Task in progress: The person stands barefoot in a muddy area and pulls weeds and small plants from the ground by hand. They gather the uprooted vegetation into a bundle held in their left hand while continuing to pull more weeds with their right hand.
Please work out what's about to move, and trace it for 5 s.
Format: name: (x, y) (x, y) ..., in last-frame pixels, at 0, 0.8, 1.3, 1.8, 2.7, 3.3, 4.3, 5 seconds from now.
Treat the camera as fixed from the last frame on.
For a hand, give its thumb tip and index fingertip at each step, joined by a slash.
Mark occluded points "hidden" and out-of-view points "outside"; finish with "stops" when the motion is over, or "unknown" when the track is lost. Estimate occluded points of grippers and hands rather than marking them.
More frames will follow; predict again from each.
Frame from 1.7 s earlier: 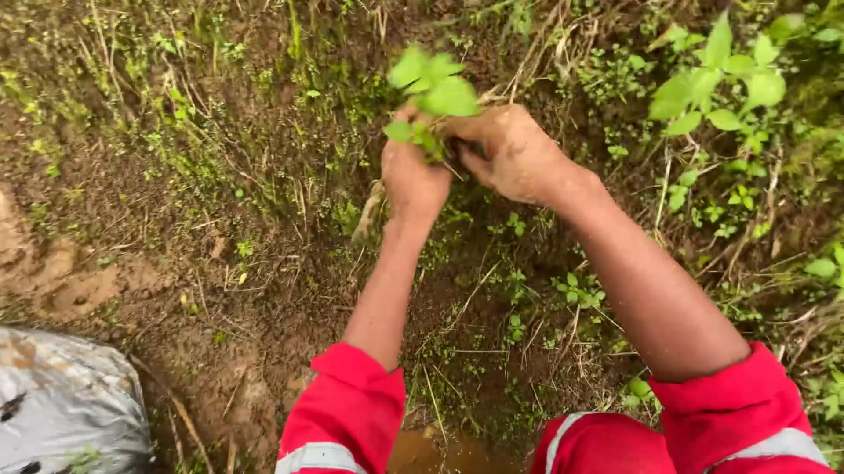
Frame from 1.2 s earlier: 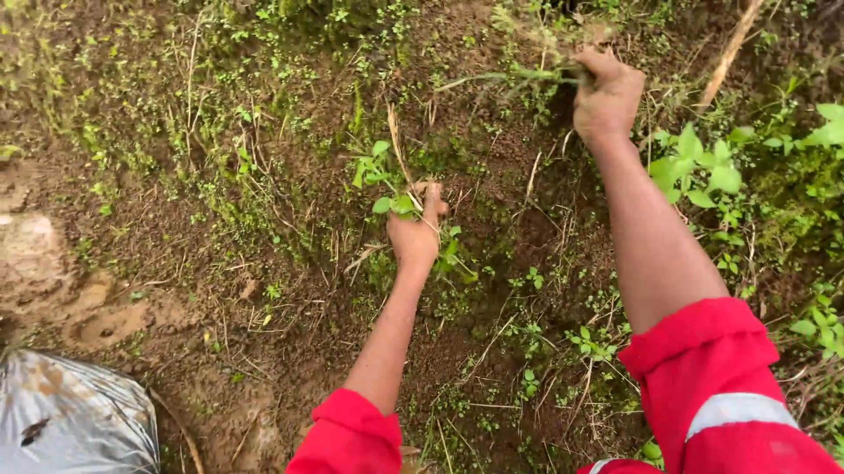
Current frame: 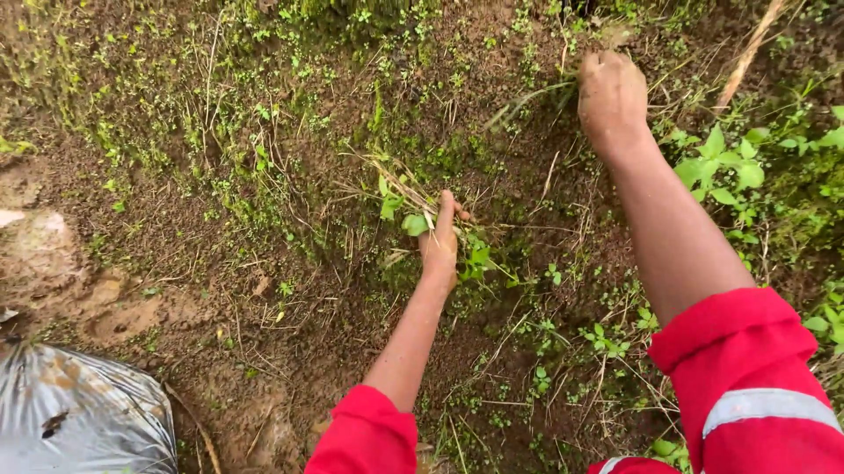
bundle of weeds and dry grass: (429, 217) (446, 219) (481, 235) (492, 232) (475, 244) (486, 244) (545, 248) (532, 254)
left hand: (447, 193)/(462, 226) (457, 200)/(477, 223) (499, 209)/(512, 236) (511, 209)/(497, 251) (493, 222)/(476, 247) (505, 223)/(509, 240) (577, 231)/(555, 248) (568, 237)/(540, 256)
right hand: (602, 74)/(596, 73) (561, 154)/(562, 104) (598, 158)/(579, 171) (647, 115)/(727, 97) (569, 201)/(550, 169) (713, 124)/(701, 131) (662, 220)/(645, 197) (715, 126)/(756, 89)

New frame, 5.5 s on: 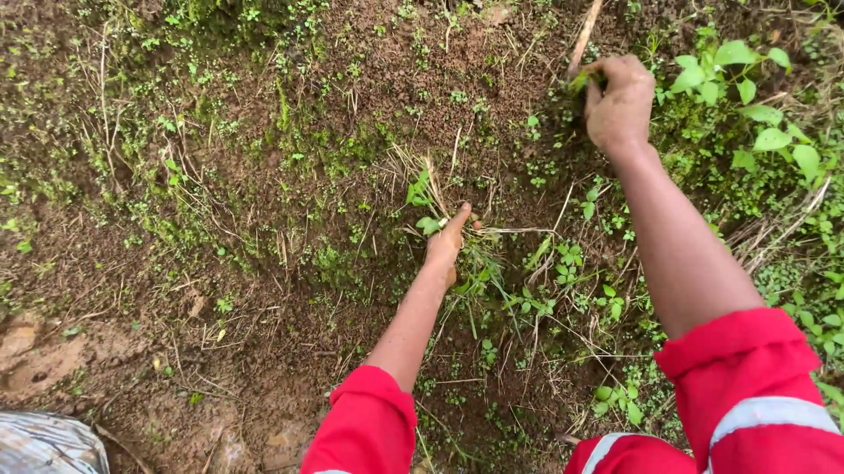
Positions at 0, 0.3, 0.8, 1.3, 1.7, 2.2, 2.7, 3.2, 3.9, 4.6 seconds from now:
bundle of weeds and dry grass: (446, 224) (447, 223) (449, 223) (440, 224) (439, 226) (428, 231) (409, 223) (444, 211) (417, 228) (414, 218)
left hand: (470, 205)/(461, 221) (470, 206)/(461, 222) (465, 215)/(474, 231) (462, 208)/(458, 230) (454, 216)/(463, 228) (444, 214)/(439, 232) (399, 172)/(435, 200) (485, 192)/(460, 209) (438, 203)/(421, 235) (435, 189)/(426, 222)
right hand: (591, 82)/(578, 77) (561, 72)/(547, 78) (512, 165)/(515, 118) (486, 163)/(471, 161) (470, 129)/(464, 127) (456, 152)/(440, 139) (435, 218)/(419, 213) (480, 216)/(447, 174) (486, 193)/(483, 173) (480, 151)/(473, 148)

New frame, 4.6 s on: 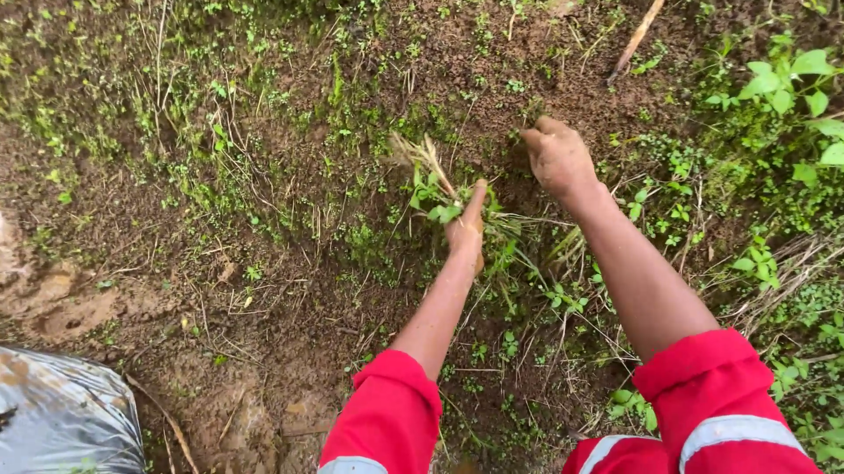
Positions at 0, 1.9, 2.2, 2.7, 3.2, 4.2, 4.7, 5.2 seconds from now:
bundle of weeds and dry grass: (458, 207) (549, 240) (564, 234) (567, 252) (602, 261) (592, 280) (574, 222) (550, 228)
left hand: (486, 180)/(467, 213) (544, 200)/(568, 199) (574, 216)/(571, 206) (579, 256)/(579, 227) (596, 255)/(611, 215) (593, 278)/(597, 242) (603, 246)/(580, 228) (557, 241)/(532, 218)
right hand: (529, 147)/(521, 143) (671, 176)/(728, 157) (660, 192)/(650, 189) (648, 173)/(671, 150) (606, 245)/(609, 237) (643, 212)/(645, 202) (607, 260)/(606, 223) (579, 291)/(602, 254)

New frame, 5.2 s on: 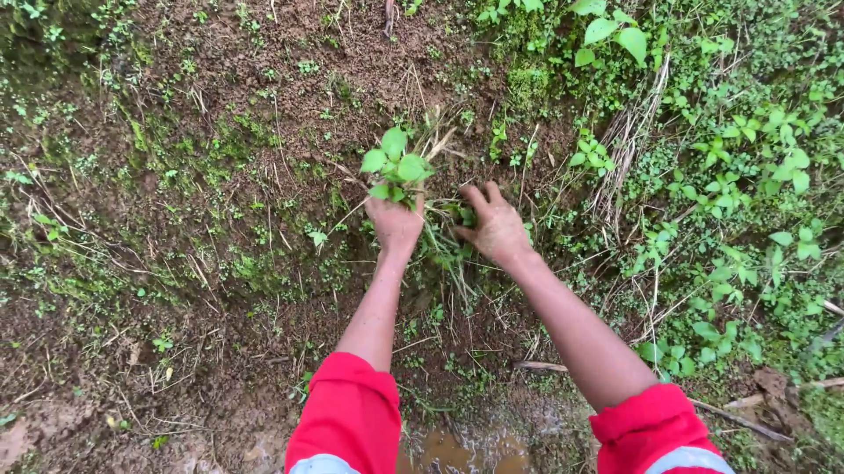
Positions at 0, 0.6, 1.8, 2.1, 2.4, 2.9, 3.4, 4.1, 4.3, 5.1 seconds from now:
bundle of weeds and dry grass: (411, 184) (293, 219) (428, 212) (417, 225) (424, 235) (434, 244) (373, 246) (342, 268) (344, 264) (294, 266)
left hand: (422, 194)/(392, 181) (311, 181)/(297, 223) (429, 240)/(422, 210) (430, 235)/(401, 224) (450, 241)/(412, 247) (456, 253)/(437, 252) (407, 245)/(382, 251) (367, 275)/(351, 286) (373, 272)/(355, 284) (316, 262)/(304, 264)
right hand: (451, 235)/(459, 192) (477, 155)/(481, 149) (445, 222)/(463, 192) (475, 241)/(489, 242) (457, 262)/(462, 268) (450, 273)/(466, 275) (500, 269)/(508, 272) (388, 269)/(414, 287) (373, 264)/(393, 284) (392, 266)/(399, 245)

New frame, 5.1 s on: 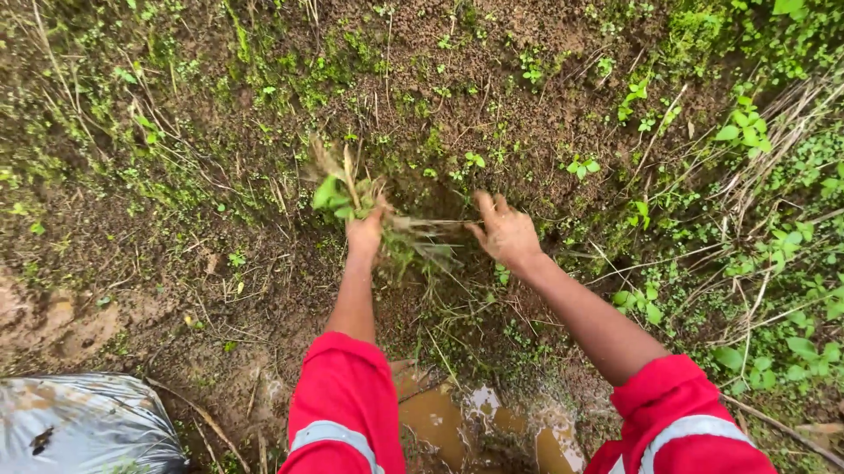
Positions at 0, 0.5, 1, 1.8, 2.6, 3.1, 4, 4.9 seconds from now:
bundle of weeds and dry grass: (369, 211) (376, 214) (396, 207) (456, 202) (415, 228) (440, 251) (413, 319) (437, 312)
left hand: (392, 211)/(378, 210) (404, 205)/(371, 223) (428, 203)/(391, 215) (494, 196)/(448, 206) (442, 231)/(414, 252) (449, 282)/(436, 280) (433, 325)/(409, 334) (454, 344)/(443, 345)
right hand: (471, 227)/(481, 206) (469, 172)/(470, 152) (458, 188)/(442, 182) (529, 181)/(522, 178) (481, 256)/(515, 267) (455, 266)/(457, 262) (480, 323)/(454, 283) (497, 296)/(485, 289)

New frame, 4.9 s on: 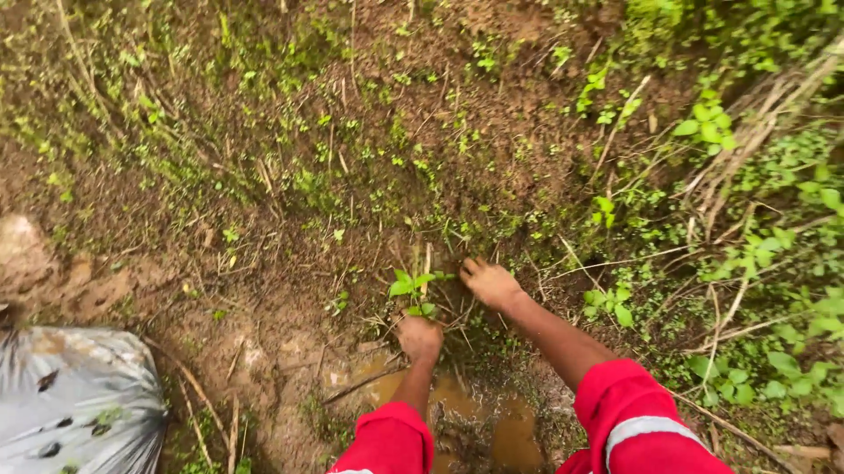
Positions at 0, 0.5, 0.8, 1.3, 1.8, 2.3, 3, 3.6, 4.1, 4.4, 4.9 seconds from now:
bundle of weeds and dry grass: (419, 296) (419, 260) (459, 198) (521, 134) (615, 127) (615, 93) (600, 71) (596, 64) (554, 96) (552, 118) (553, 117)
broad-leaved green weed: hidden hidden outside outside outside outside outside outside outside outside (710, 18)
left hand: (432, 328)/(423, 329) (461, 268)/(441, 289) (521, 214)/(481, 216) (569, 161)/(523, 152) (694, 122)/(606, 135) (659, 102)/(627, 134) (633, 83)/(596, 73) (628, 71)/(595, 81) (601, 96)/(535, 117) (595, 128)/(549, 127) (596, 137)/(548, 132)
right hand: (475, 283)/(464, 276) (465, 258)/(463, 250) (526, 202)/(507, 169) (698, 151)/(690, 128) (674, 191)/(676, 143) (722, 113)/(727, 128) (760, 13)/outside (710, 102)/(687, 97) outside (757, 28)/(754, 22) (752, 12)/(750, 18)

